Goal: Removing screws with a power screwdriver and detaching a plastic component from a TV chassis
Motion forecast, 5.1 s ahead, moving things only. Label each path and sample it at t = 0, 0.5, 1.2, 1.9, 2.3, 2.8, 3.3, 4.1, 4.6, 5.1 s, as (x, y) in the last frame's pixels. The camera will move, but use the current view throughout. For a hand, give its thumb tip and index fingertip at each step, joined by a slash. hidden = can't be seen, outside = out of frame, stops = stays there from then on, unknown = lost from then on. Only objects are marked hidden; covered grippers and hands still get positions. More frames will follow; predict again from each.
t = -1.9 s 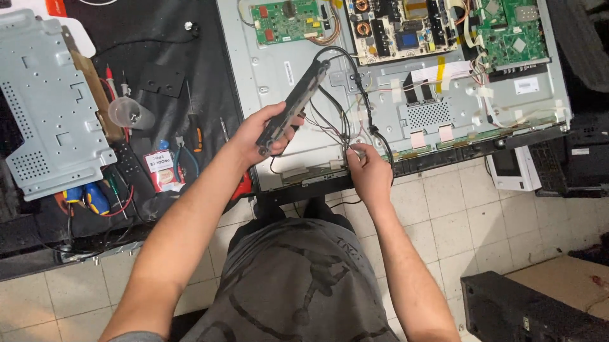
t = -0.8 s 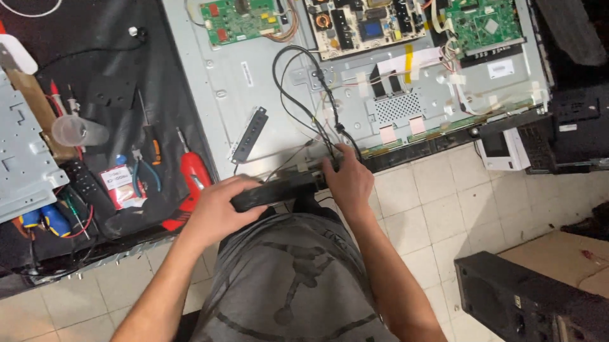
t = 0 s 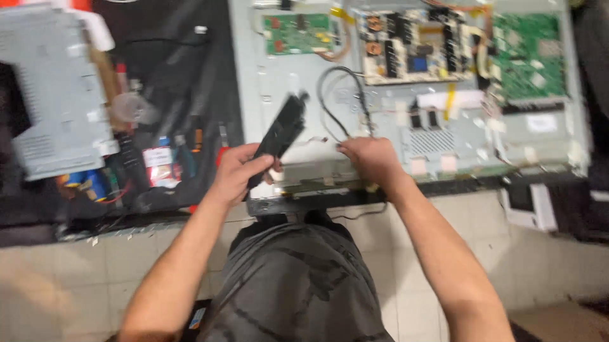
long black plastic speaker module: (279, 138) (34, 58) (58, 105) stops
red power screwdriver: (221, 158) (221, 158) (221, 158) (221, 158) (221, 158) (221, 158) (221, 173) (282, 238) (293, 232) (304, 212)
black cable with thin wires: (356, 116) (355, 122) (357, 140) stops
left hand: (273, 159)/(274, 153) (61, 86)/(31, 88) (94, 155)/(73, 151) (166, 204)/(153, 195) (252, 183)/(241, 164) (282, 151)/(268, 137) (227, 179)/(215, 184) (293, 249)/(274, 232) (304, 240)/(278, 231) (306, 225)/(289, 205)
right hand: (341, 149)/(341, 145) (349, 146)/(346, 144) (208, 186)/(204, 187) (166, 19)/(162, 21) (345, 189)/(346, 184) (368, 227)/(365, 221) (336, 224)/(329, 218) (297, 204)/(288, 205) (295, 204)/(287, 204) (305, 210)/(310, 212)

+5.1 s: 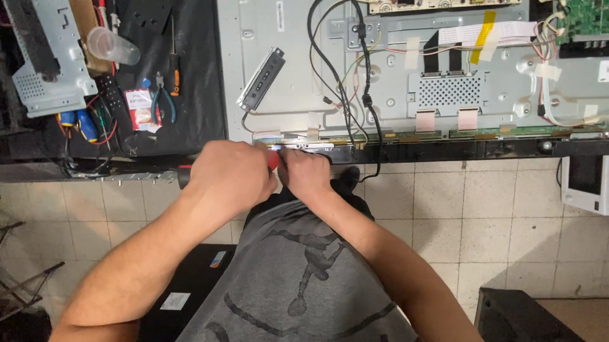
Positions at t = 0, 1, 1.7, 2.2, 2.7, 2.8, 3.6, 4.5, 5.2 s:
red power screwdriver: (266, 161) (265, 159) (264, 163) (260, 162) (288, 166) (304, 161) (315, 159) (330, 160) (332, 159)
left hand: (268, 176)/(256, 153) (254, 170)/(252, 158) (268, 179)/(246, 166) (266, 176)/(241, 165) (293, 181)/(274, 162) (307, 174)/(288, 158) (316, 171)/(295, 155) (323, 170)/(307, 163) (321, 168)/(306, 166)
right hand: (286, 162)/(290, 165) (283, 160)/(282, 154) (279, 160)/(280, 155) (279, 158)/(279, 156) (321, 167)/(325, 162) (338, 174)/(338, 170) (349, 174)/(349, 171) (328, 162)/(333, 158) (328, 163)/(330, 156)

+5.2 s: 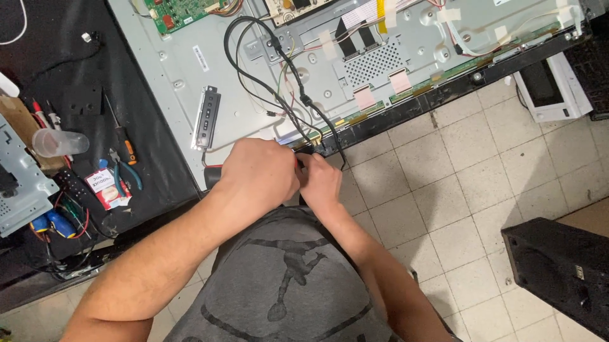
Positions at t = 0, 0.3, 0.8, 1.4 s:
red power screwdriver: (290, 160) (294, 161) (292, 162) (253, 182)
left hand: (285, 172)/(271, 175) (287, 169)/(272, 175) (286, 170)/(269, 177) (258, 193)/(242, 188)

